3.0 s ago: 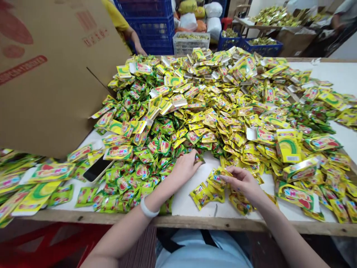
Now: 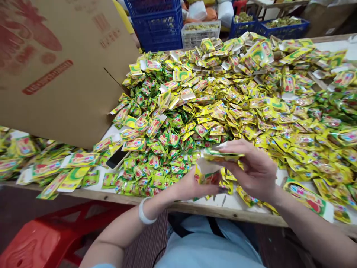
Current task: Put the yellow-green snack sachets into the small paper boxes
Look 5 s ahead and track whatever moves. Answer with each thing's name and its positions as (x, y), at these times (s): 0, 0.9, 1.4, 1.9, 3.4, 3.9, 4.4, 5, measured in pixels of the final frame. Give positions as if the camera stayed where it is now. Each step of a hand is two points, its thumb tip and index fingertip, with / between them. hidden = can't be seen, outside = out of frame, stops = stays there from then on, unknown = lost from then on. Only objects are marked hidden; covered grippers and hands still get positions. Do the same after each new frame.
yellow snack sachet: (222, 156) (218, 197) hidden hidden hidden hidden hidden hidden
small yellow-green paper box: hidden (212, 204) (216, 207) (321, 158) hidden hidden hidden hidden
yellow snack sachet: hidden hidden (235, 172) (235, 172) (217, 168) (222, 155) (223, 129) (218, 140)
green snack sachet: hidden (193, 157) (193, 157) (197, 155) (211, 167) hidden hidden (214, 138)
small yellow-green paper box: (142, 124) (142, 124) (142, 124) (142, 124) (142, 124) (140, 122) (164, 132) (204, 150)
right hand: (224, 161)/(222, 152) (224, 203)/(222, 211) (221, 214)/(215, 220) (233, 182)/(238, 175) (218, 170)/(215, 167) (221, 156)/(221, 155) (221, 132)/(220, 128) (222, 145)/(215, 143)

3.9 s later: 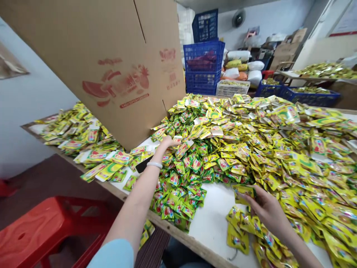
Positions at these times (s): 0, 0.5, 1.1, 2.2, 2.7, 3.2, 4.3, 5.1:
yellow snack sachet: (244, 194) (251, 167) (245, 175) (242, 183) hidden hidden hidden hidden
small yellow-green paper box: (176, 140) (193, 155) (226, 183) (229, 189) (234, 196) hidden (328, 261) (328, 261)
yellow snack sachet: hidden hidden hidden hidden hidden (255, 217) (238, 181) (252, 181)
green snack sachet: hidden hidden hidden hidden hidden hidden (234, 174) (241, 179)
right hand: (243, 195)/(243, 194) (248, 169)/(247, 166) (247, 182)/(241, 178) (245, 191)/(242, 189) (240, 195)/(238, 204) unknown

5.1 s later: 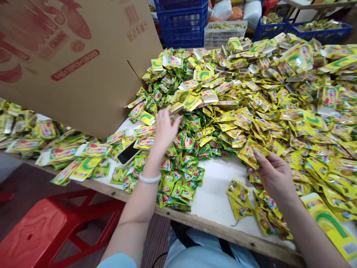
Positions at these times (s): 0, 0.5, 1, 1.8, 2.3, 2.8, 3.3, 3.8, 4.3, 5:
yellow snack sachet: (253, 154) (252, 158) (269, 152) (246, 166) hidden hidden hidden hidden hidden hidden
green snack sachet: (241, 155) (246, 157) (246, 161) (246, 169) hidden hidden hidden hidden hidden hidden
small yellow-green paper box: (173, 124) (175, 124) (190, 137) (228, 169) (231, 167) (300, 162) stops
yellow snack sachet: (238, 191) (238, 191) (238, 191) (238, 191) (238, 191) (238, 191) (243, 172) (239, 177) (237, 178) (242, 166)
green snack sachet: hidden hidden hidden hidden hidden hidden hidden (230, 172) (231, 172) (238, 161)
right hand: (253, 155)/(251, 154) (253, 157)/(248, 157) (262, 156)/(260, 152) (248, 174)/(245, 169) (245, 174)/(237, 178) unknown

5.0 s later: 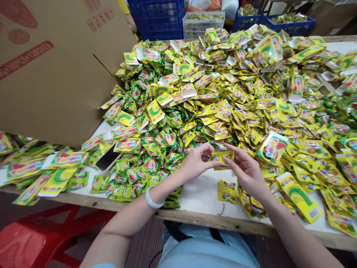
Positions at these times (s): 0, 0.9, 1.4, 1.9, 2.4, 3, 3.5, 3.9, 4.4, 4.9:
yellow snack sachet: (223, 159) (226, 163) (227, 160) (247, 151) (231, 165) (224, 174) hidden hidden hidden hidden
green snack sachet: (220, 155) (224, 161) (231, 157) (240, 152) (230, 168) hidden hidden hidden hidden hidden
small yellow-green paper box: (126, 132) (126, 132) (127, 126) (215, 158) (216, 169) (216, 172) (282, 143) (276, 149) stops
yellow snack sachet: (228, 191) (228, 191) (228, 191) (228, 191) (228, 191) (228, 191) (228, 191) (223, 174) (216, 165) (221, 156)
right hand: (225, 159)/(222, 146) (226, 169)/(222, 163) (225, 163)/(221, 157) (246, 154)/(240, 150) (230, 166)/(223, 167) (229, 182)/(219, 184) (229, 178)/(233, 170) (222, 173)/(226, 172) (219, 162)/(225, 161) (227, 153)/(231, 158)

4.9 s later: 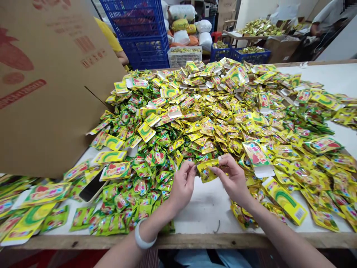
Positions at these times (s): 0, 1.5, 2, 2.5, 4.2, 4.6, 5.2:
yellow snack sachet: (208, 170) (214, 170) (219, 179) (231, 163) hidden hidden hidden
green snack sachet: (204, 165) hidden hidden (226, 166) hidden hidden hidden
small yellow-green paper box: (115, 171) (109, 171) (105, 170) (192, 158) hidden hidden (276, 142)
yellow snack sachet: hidden hidden hidden hidden hidden (180, 147) (196, 171)
green snack sachet: hidden hidden hidden hidden hidden (168, 158) (187, 170)
left hand: (196, 166)/(196, 173) (130, 165)/(104, 164) (115, 157)/(115, 156) (203, 171)/(202, 164) (191, 167)/(184, 157) (168, 158)/(166, 162) (191, 161)/(188, 166)
right hand: (214, 167)/(218, 171) (215, 178)/(218, 177) (217, 180)/(216, 174) (228, 165)/(227, 161) unknown

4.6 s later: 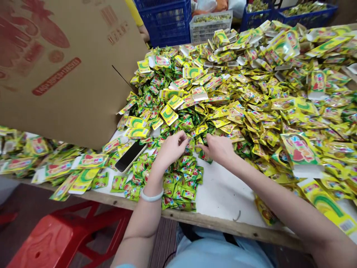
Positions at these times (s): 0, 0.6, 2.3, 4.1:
yellow snack sachet: (202, 132) (221, 158) (232, 161) hidden
green snack sachet: (189, 141) (212, 156) hidden hidden
small yellow-green paper box: (137, 133) (137, 133) (221, 148) outside
left hand: (189, 142)/(187, 145) (217, 147)/(212, 152) (243, 160)/(222, 127) (221, 150)/(222, 140)
right hand: (200, 143)/(206, 145) (230, 156)/(232, 160) (231, 167)/(224, 163) (244, 146)/(240, 134)

